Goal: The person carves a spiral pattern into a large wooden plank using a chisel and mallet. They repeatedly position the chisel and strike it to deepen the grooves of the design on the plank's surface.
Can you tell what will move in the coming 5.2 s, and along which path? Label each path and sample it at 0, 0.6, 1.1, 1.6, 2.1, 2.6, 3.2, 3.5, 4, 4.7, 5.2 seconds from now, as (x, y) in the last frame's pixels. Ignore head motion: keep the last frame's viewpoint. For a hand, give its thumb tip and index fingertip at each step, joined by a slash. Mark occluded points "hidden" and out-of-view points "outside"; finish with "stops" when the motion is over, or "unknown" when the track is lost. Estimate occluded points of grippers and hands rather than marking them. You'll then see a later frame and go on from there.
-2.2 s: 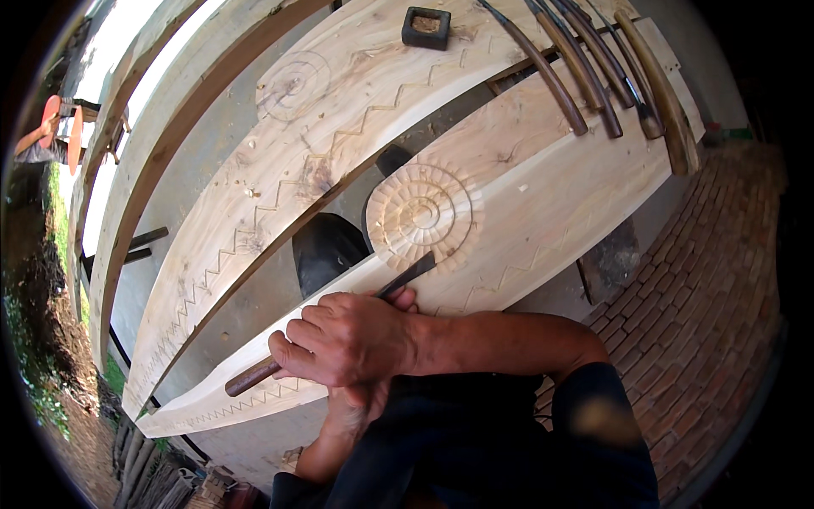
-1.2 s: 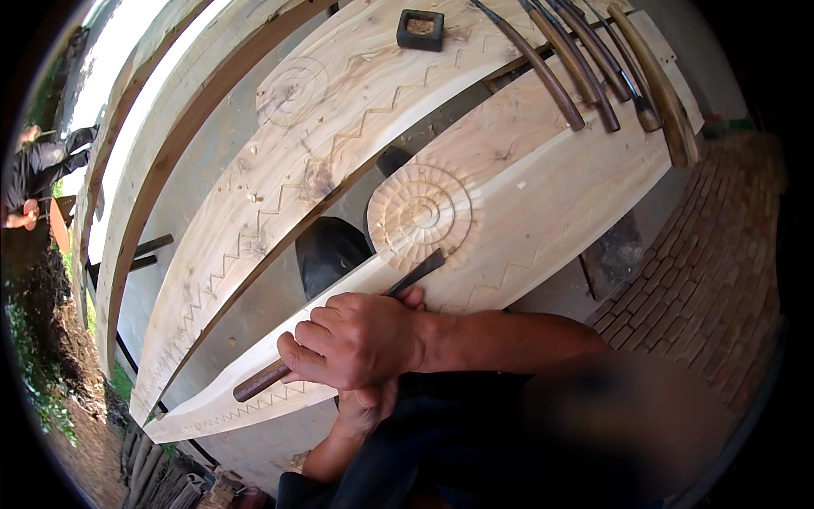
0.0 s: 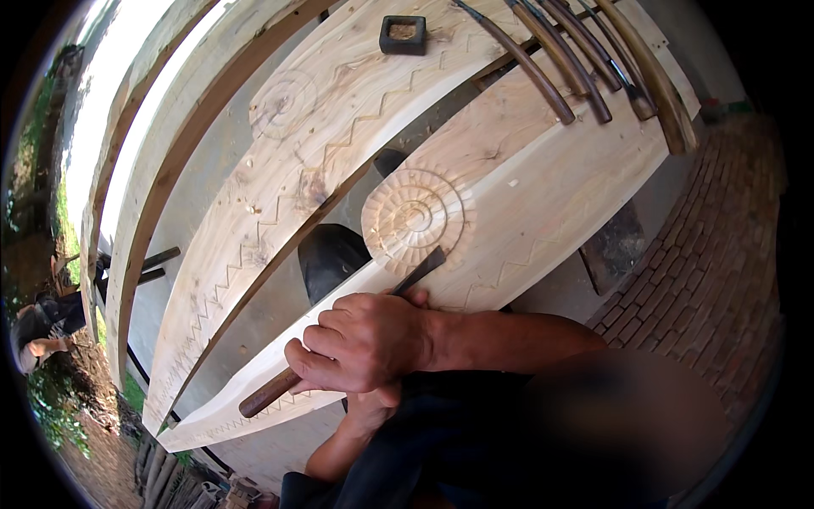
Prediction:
flat chisel with dark wooden handle: (346, 330) (346, 324) (353, 326) (356, 326) (355, 320) (363, 327) (365, 324) (366, 323) (369, 319) (373, 316) (379, 321)
left hand: (394, 407)/(381, 291) (385, 407)/(384, 283) (409, 406)/(393, 281) (412, 407)/(396, 279) (407, 397)/(404, 278) (421, 403)/(402, 274) unknown
right hand: (306, 368)/(304, 343) (309, 360)/(307, 339) (317, 372)/(313, 345) (323, 374)/(317, 344) (322, 366)/(319, 339) (330, 381)/(324, 349) (331, 379)/(329, 344) (333, 381)/(329, 348) (335, 378)/(333, 343) (337, 373)/(334, 342) (349, 383)/(347, 351)

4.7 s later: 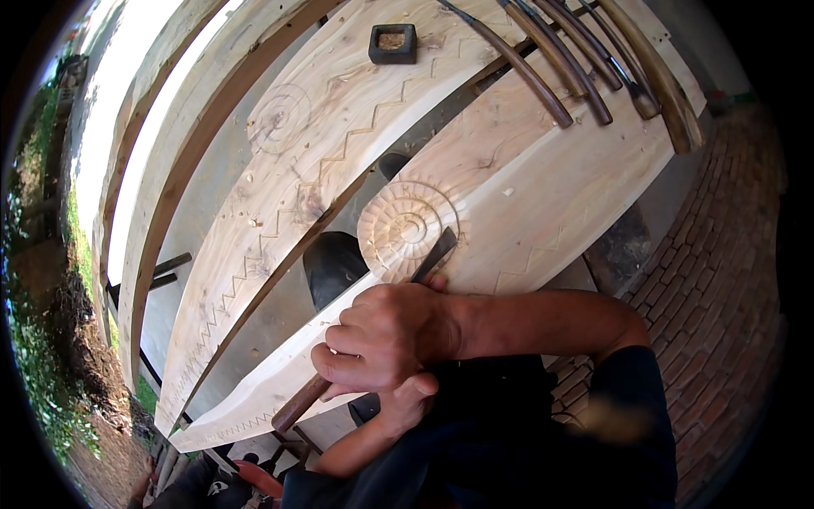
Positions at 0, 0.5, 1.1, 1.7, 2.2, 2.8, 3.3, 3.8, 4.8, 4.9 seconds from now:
flat chisel with dark wooden handle: (368, 327) (373, 332) (376, 338) (378, 329) (683, 317) (482, 339) (474, 339) (474, 338) (480, 333) (479, 332)
left hand: (446, 394)/(420, 289) (469, 394)/(437, 295) (488, 399)/(458, 311) (478, 378)/(453, 307) (499, 388)/(501, 357) (463, 309)/(489, 273) (468, 309)/(474, 292) (469, 308)/(472, 295) (468, 305)/(473, 289) (469, 303)/(473, 288)
right hand: (336, 380)/(330, 351) (346, 390)/(342, 360) (348, 398)/(350, 366) (347, 382)/(343, 359) (710, 319)/(674, 273) (469, 390)/(484, 350) (463, 373)/(477, 335) (469, 369)/(477, 334) (477, 362)/(481, 327) (477, 360)/(481, 325)

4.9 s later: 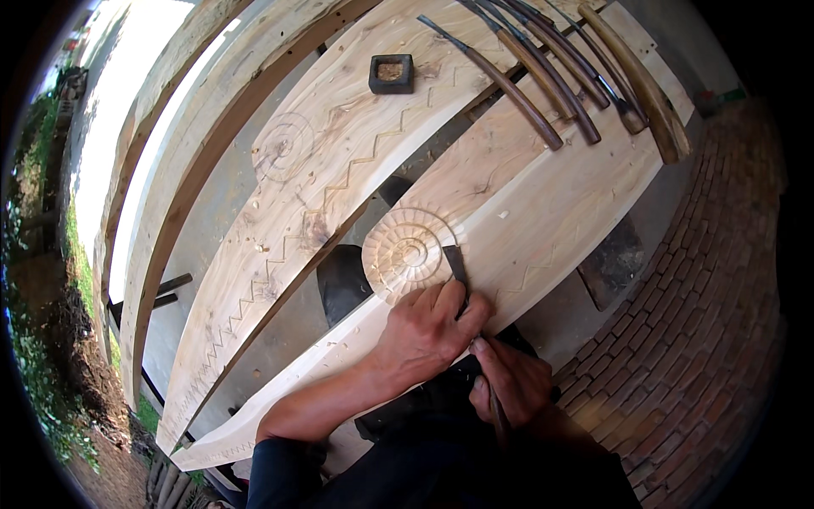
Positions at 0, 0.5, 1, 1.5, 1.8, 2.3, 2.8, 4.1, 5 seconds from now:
flat chisel with dark wooden handle: (481, 347) (487, 346) (488, 339) (492, 340) (493, 336) (487, 325) (494, 351) (496, 321) (496, 321)
left hand: (470, 320)/(473, 306) (471, 319)/(477, 304) (473, 314)/(478, 298) (474, 315)/(480, 298) (476, 311)/(488, 292) (472, 302)/(478, 276) (481, 334)/(483, 319) (469, 301)/(484, 277) (473, 298)/(483, 277)
right hand: (480, 374)/(483, 341) (487, 372)/(487, 338) (489, 364)/(489, 332) (496, 366)/(493, 333) (496, 362)/(494, 330) (491, 350)/(485, 322) (489, 399)/(490, 360) (510, 342)/(499, 311) (510, 341)/(501, 311)

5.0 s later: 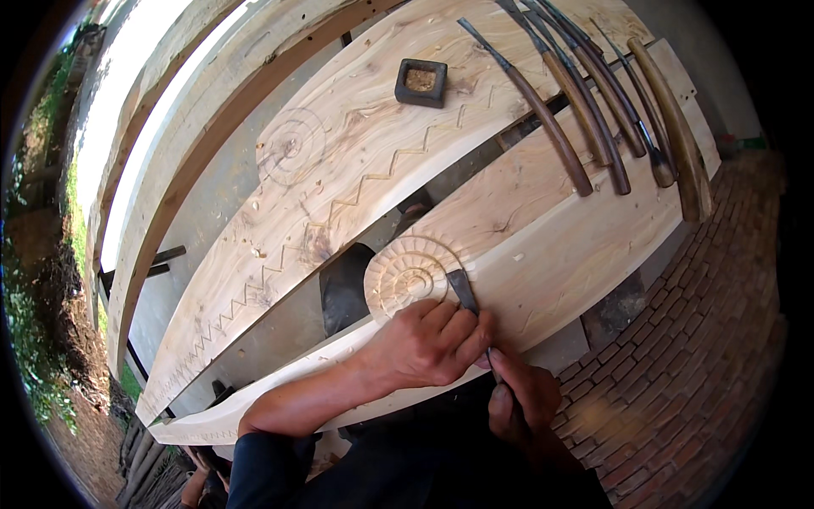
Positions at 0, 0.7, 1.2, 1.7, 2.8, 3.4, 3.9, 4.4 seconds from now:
flat chisel with dark wooden handle: (492, 360) (492, 360) (492, 355) (495, 355) (504, 296) (526, 296) (558, 373) (592, 325)
left hand: (472, 332)/(486, 314) (469, 334)/(485, 314) (470, 329)/(484, 306) (470, 328)/(485, 306) (500, 311)/(482, 289) (518, 300)/(504, 277) (536, 404)/(552, 388) (575, 338)/(593, 306)
right hand: (503, 382)/(499, 353) (502, 384)/(499, 352) (502, 374)/(498, 346) (503, 378)/(498, 347) (541, 339)/(538, 289) (541, 349)/(540, 299) (579, 363)/(580, 340) (671, 328)/(631, 314)

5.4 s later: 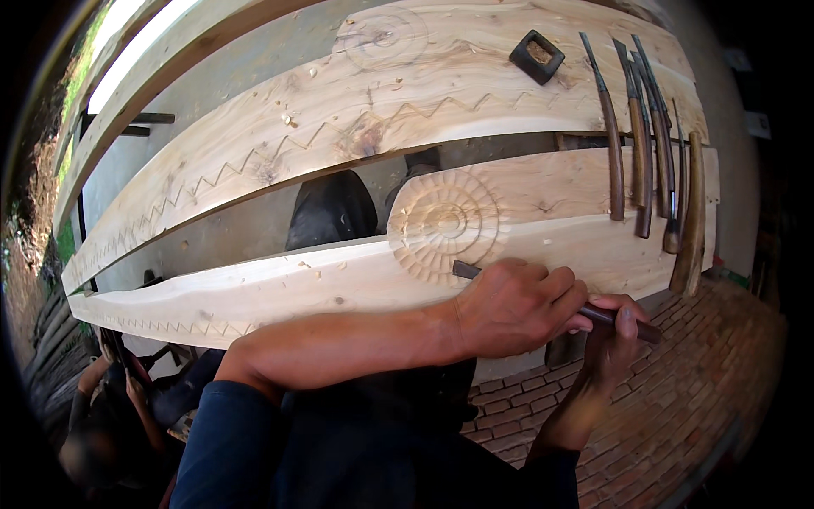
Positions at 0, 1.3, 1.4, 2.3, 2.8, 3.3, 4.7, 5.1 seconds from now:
flat chisel with dark wooden handle: (562, 303) (562, 307) (561, 305) (562, 314) (552, 306) (541, 314) (567, 316) (565, 305)
left hand: (575, 330)/(573, 296) (582, 332)/(557, 307) (581, 330)/(558, 306) (580, 347)/(565, 313) (577, 332)/(554, 312) (572, 336)/(550, 316) (557, 330)/(587, 296) (558, 321)/(582, 291)
right hand: (625, 313)/(596, 300) (628, 314)/(601, 305) (625, 311)/(597, 305) (628, 322)/(598, 314) (616, 311)/(588, 309) (611, 329)/(580, 320) (637, 324)/(604, 319) (636, 309)/(604, 303)

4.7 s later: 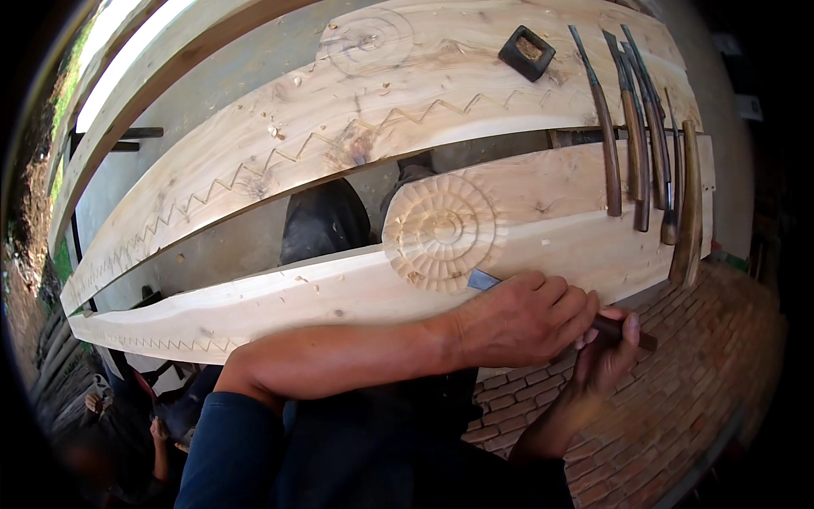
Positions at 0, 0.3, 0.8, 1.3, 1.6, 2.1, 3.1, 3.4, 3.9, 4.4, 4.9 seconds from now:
flat chisel with dark wooden handle: (568, 313) (566, 302) (565, 293) (568, 293) (570, 290) (569, 285) (568, 296) (569, 293) (562, 286) (571, 293) (563, 287)
left hand: (558, 328)/(587, 293) (559, 318)/(583, 288) (574, 311)/(573, 289) (574, 313)/(582, 284) (577, 312)/(582, 281) (561, 305)/(574, 279) (555, 314)/(586, 281) (555, 309)/(587, 274) (557, 304)/(577, 275) (573, 311)/(581, 281) (562, 303)/(570, 278)
right hand: (639, 317)/(605, 313) (637, 302)/(605, 297) (628, 285)/(594, 287) (633, 289)/(599, 290) (636, 284)/(601, 285) (629, 274)/(599, 280) (629, 292)/(599, 295) (632, 287)/(599, 290) (624, 272)/(592, 279) (628, 286)/(601, 289) (614, 274)/(590, 284)

